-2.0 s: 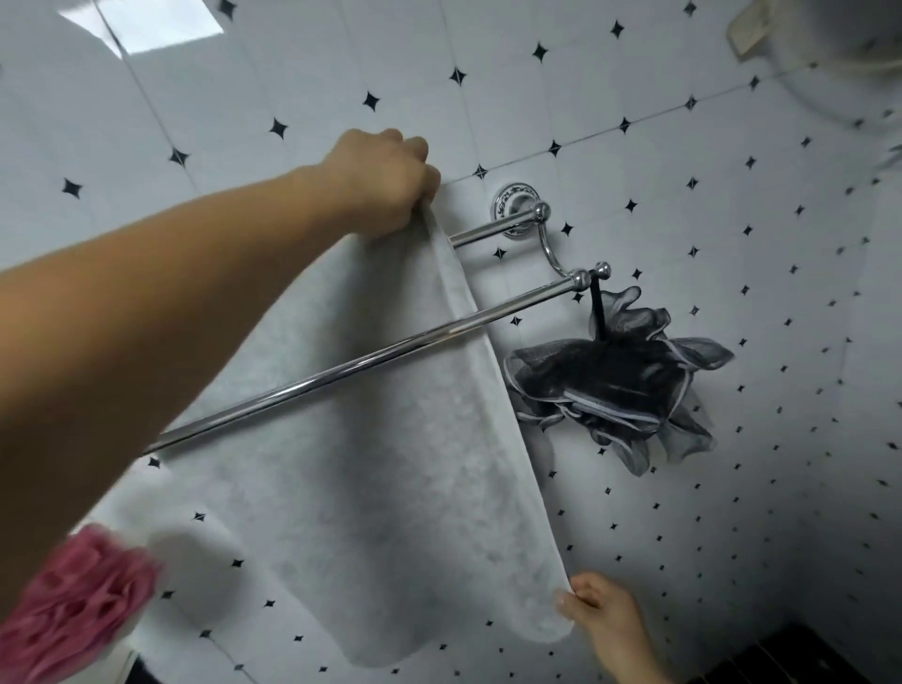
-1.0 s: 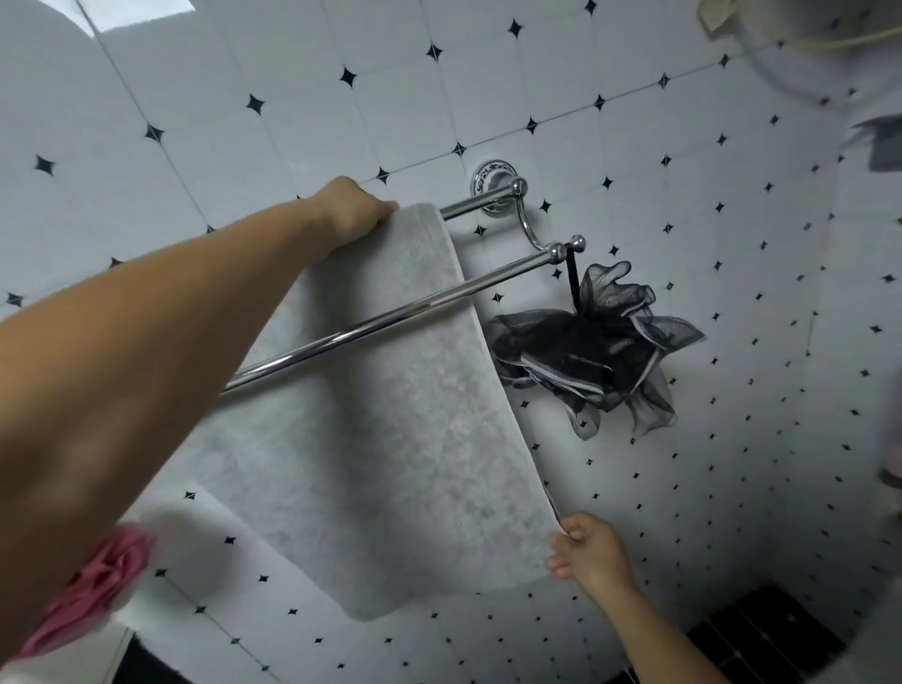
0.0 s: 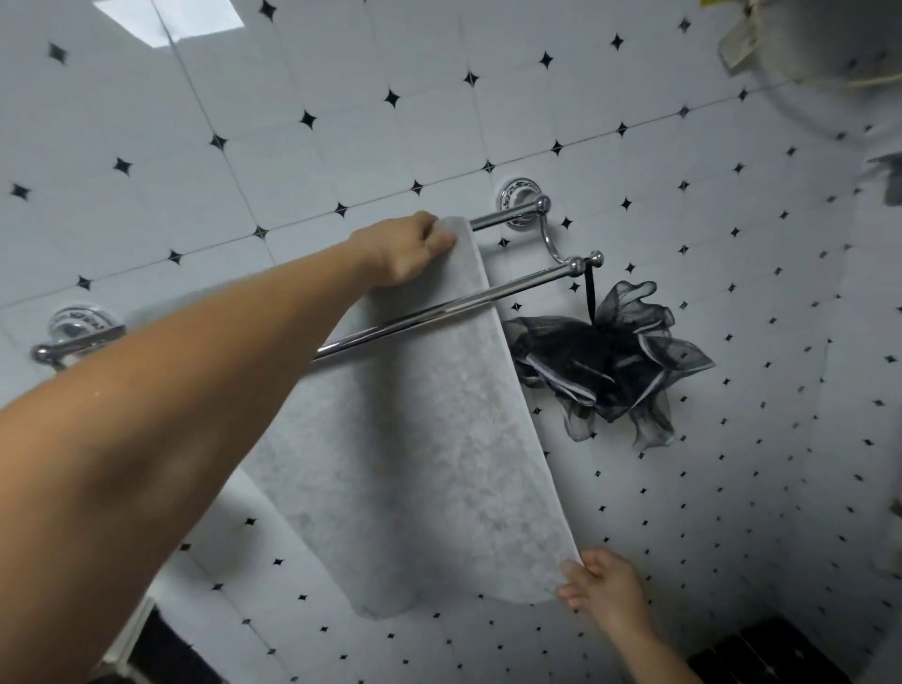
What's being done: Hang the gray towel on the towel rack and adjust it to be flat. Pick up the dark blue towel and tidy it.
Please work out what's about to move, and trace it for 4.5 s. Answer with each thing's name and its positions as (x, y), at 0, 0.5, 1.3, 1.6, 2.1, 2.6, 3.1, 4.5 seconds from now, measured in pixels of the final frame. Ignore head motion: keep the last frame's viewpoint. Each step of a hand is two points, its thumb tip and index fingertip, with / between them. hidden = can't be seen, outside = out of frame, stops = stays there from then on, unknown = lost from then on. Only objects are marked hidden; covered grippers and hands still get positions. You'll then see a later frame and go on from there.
gray towel: (402, 416) (411, 420) (391, 412) (394, 403) (407, 401) (415, 400) (410, 421) (389, 504)
left hand: (449, 230)/(430, 229) (378, 241)/(364, 260) (327, 278)/(317, 240) (245, 313)/(234, 281) (109, 310)/(125, 311) (169, 349)/(135, 348) (152, 322)/(154, 300) outside
right hand: (566, 567)/(569, 575) (564, 566)/(568, 576) (485, 285)/(487, 296) (438, 246)/(435, 219) (434, 231)/(427, 221) (409, 232)/(407, 230) (455, 218)/(457, 201) outside

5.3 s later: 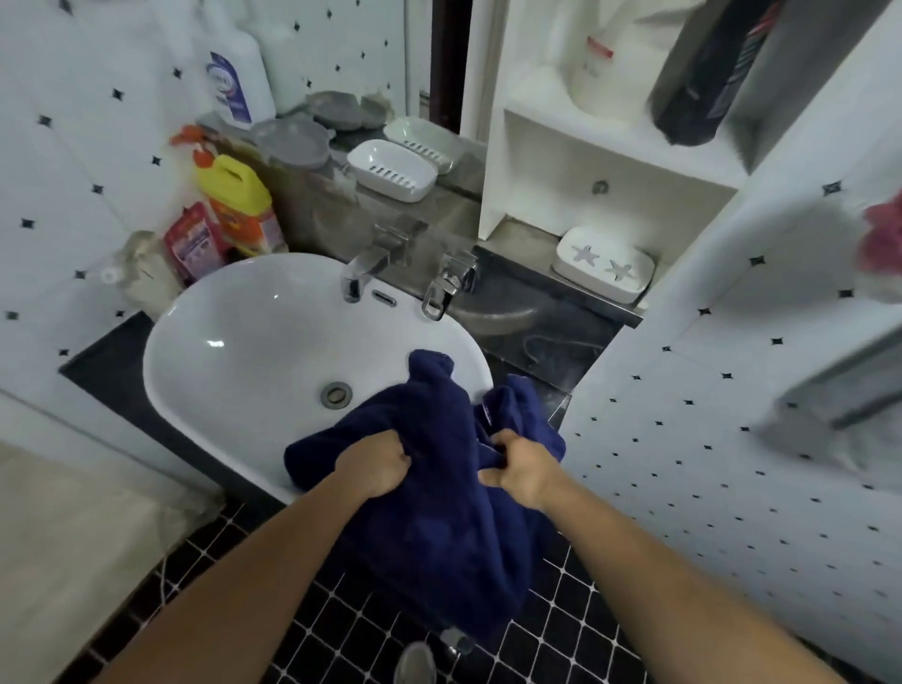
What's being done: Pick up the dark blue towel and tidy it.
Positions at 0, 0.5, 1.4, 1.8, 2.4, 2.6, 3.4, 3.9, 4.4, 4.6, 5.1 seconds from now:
dark blue towel: (437, 494) outside hidden hidden hidden hidden hidden hidden hidden hidden hidden
left hand: (410, 449)/(404, 463) (634, 480)/(627, 477) outside outside outside outside outside outside outside outside outside
right hand: (479, 476)/(490, 447) (686, 492)/(681, 495) outside outside unknown

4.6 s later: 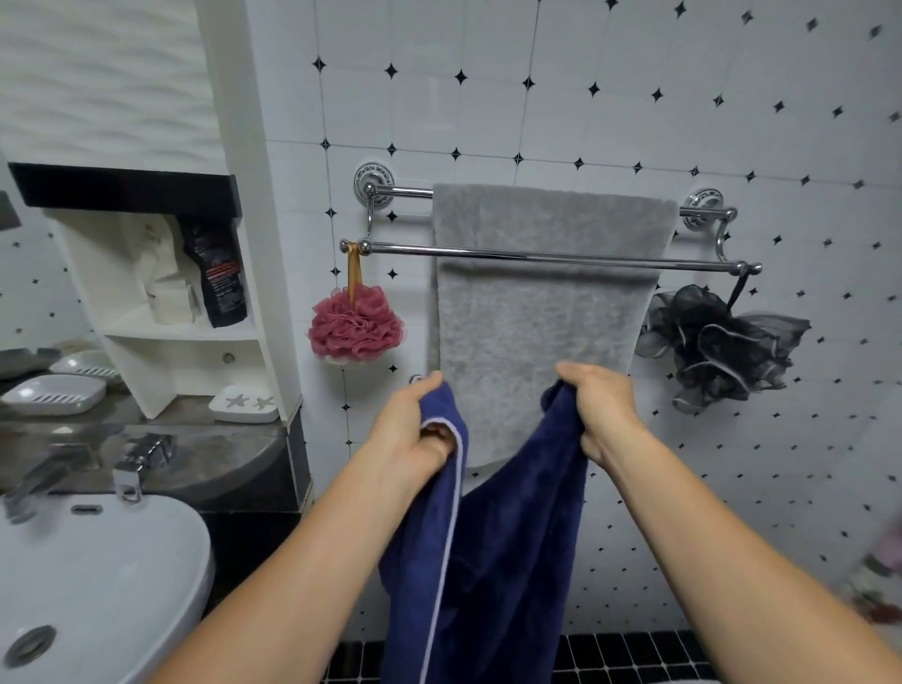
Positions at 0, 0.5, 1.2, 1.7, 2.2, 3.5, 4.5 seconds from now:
dark blue towel: (500, 550) (486, 567) (480, 533) (474, 534) (453, 548) (447, 500) (546, 423)
left hand: (447, 375)/(458, 379) (478, 421)/(491, 424) (495, 395)/(507, 392) (462, 407)/(462, 404) (468, 390)/(460, 383) (342, 479)/(348, 480) (442, 353)/(444, 350)
right hand: (553, 363)/(554, 368) (470, 469)/(485, 446) (494, 435)/(496, 417) (489, 391)/(502, 386) (470, 422)/(461, 425) (519, 354)/(514, 360) (644, 309)/(636, 312)

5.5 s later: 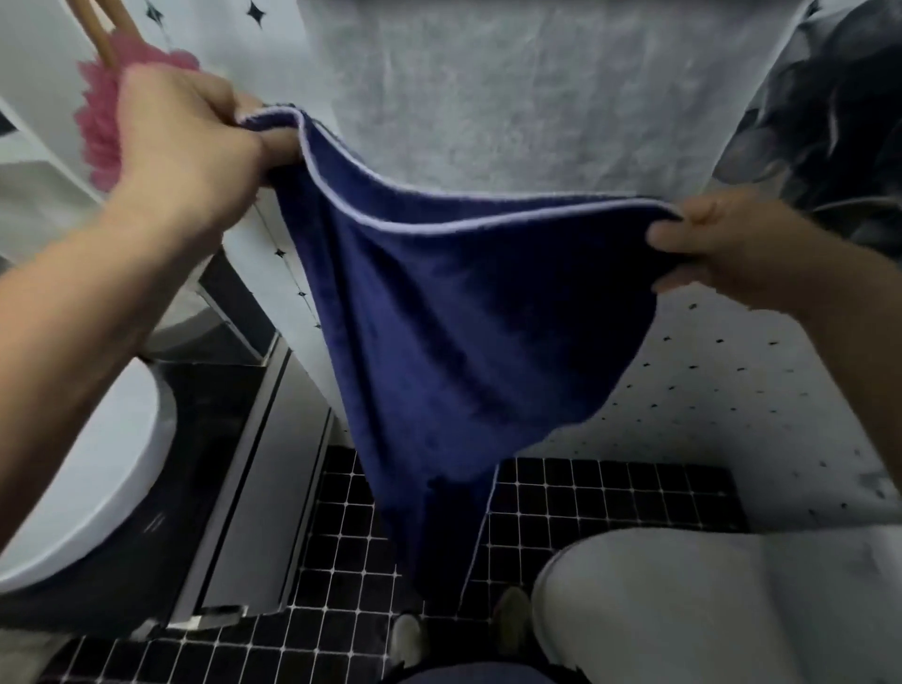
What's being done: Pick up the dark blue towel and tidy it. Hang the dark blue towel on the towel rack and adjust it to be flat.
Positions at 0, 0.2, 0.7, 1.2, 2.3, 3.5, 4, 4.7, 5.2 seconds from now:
dark blue towel: (465, 346) (456, 320) (456, 333) (449, 334) (498, 263) (514, 124) (511, 171) (503, 222) (514, 218)
left hand: (317, 135)/(294, 143) (308, 154)/(277, 139) (305, 215)/(276, 204) (230, 115)/(205, 118) (234, 72)/(202, 5) outside outside (356, 277)/(358, 310) (374, 384)/(369, 397)
right hand: (654, 240)/(628, 249) (681, 196)/(674, 204) (677, 218)/(668, 220) (713, 251)/(679, 251) (754, 25)/(741, 31) outside outside (673, 252)/(662, 307) (609, 381)/(603, 421)

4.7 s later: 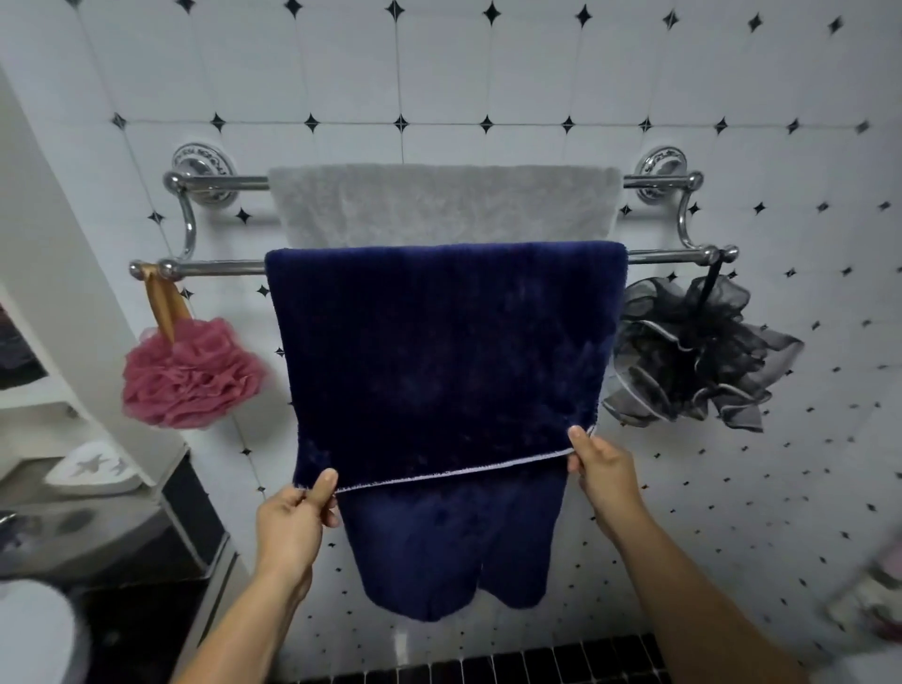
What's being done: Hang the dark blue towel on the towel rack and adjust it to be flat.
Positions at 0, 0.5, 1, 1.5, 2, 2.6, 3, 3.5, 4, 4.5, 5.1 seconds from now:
dark blue towel: (448, 416) (455, 407) (456, 404) (472, 412) (449, 396) (456, 401) (449, 391) (449, 386) (460, 384) (464, 409) (438, 409)
left hand: (333, 471)/(333, 501) (342, 576)/(336, 591) (330, 298)/(326, 287) (291, 257)/(309, 274) (270, 234)/(259, 265) (317, 317)/(310, 318) (337, 337)/(340, 318) (352, 378)/(349, 346) (321, 290)/(309, 303) (328, 309)/(325, 309) (242, 200)/(247, 264)
right hand: (573, 426)/(576, 468) (557, 538)/(560, 580) (585, 289)/(588, 285) (628, 273)/(625, 276) (646, 254)/(657, 252) (596, 281)/(621, 278) (556, 374)/(558, 353) (595, 379)/(590, 374) (612, 294)/(607, 309) (611, 277)/(609, 293) (598, 290)/(602, 298)

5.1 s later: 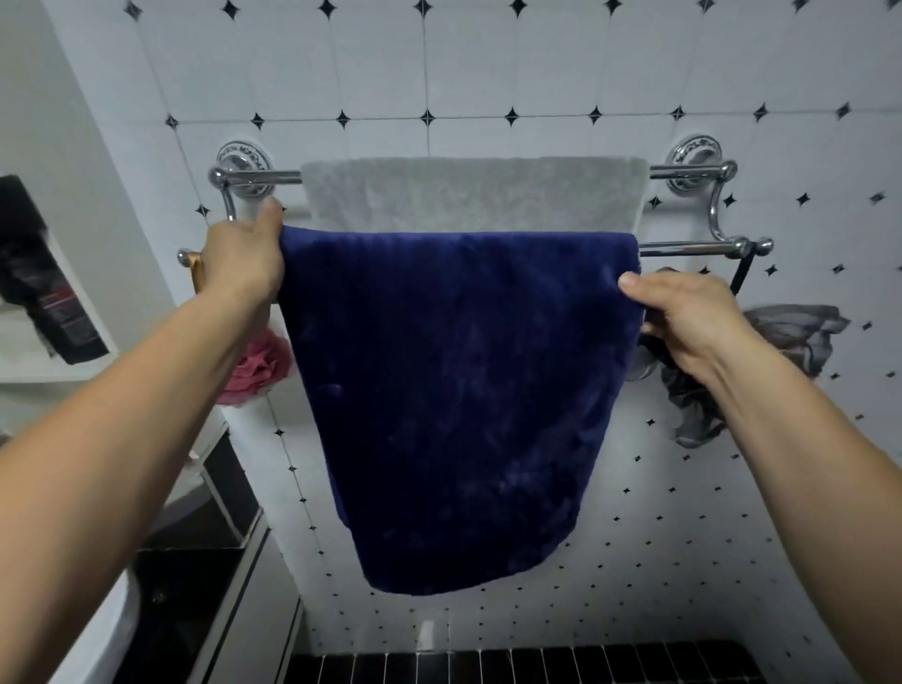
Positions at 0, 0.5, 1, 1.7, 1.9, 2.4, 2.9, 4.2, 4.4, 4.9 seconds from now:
dark blue towel: (454, 395) (444, 397) (451, 389) (459, 388) (458, 384) (460, 394) (458, 372) (456, 353) (462, 346) (462, 343)
left hand: (276, 193)/(281, 254) (318, 231)/(295, 215) (307, 291)/(305, 283) (344, 339)/(345, 321) (344, 346)/(341, 319) (354, 368)/(356, 346) (386, 416)/(376, 381) (346, 546)/(359, 539) (365, 523)/(384, 528) (348, 548)/(349, 524)
right hand: (618, 282)/(621, 290) (616, 251)/(622, 261) (609, 254)/(631, 268) (587, 352)/(584, 336) (610, 346)/(602, 339) (582, 382)/(584, 367) (541, 495)/(547, 466) (559, 503)/(561, 507) (560, 515)/(560, 508) (548, 513)/(545, 512)

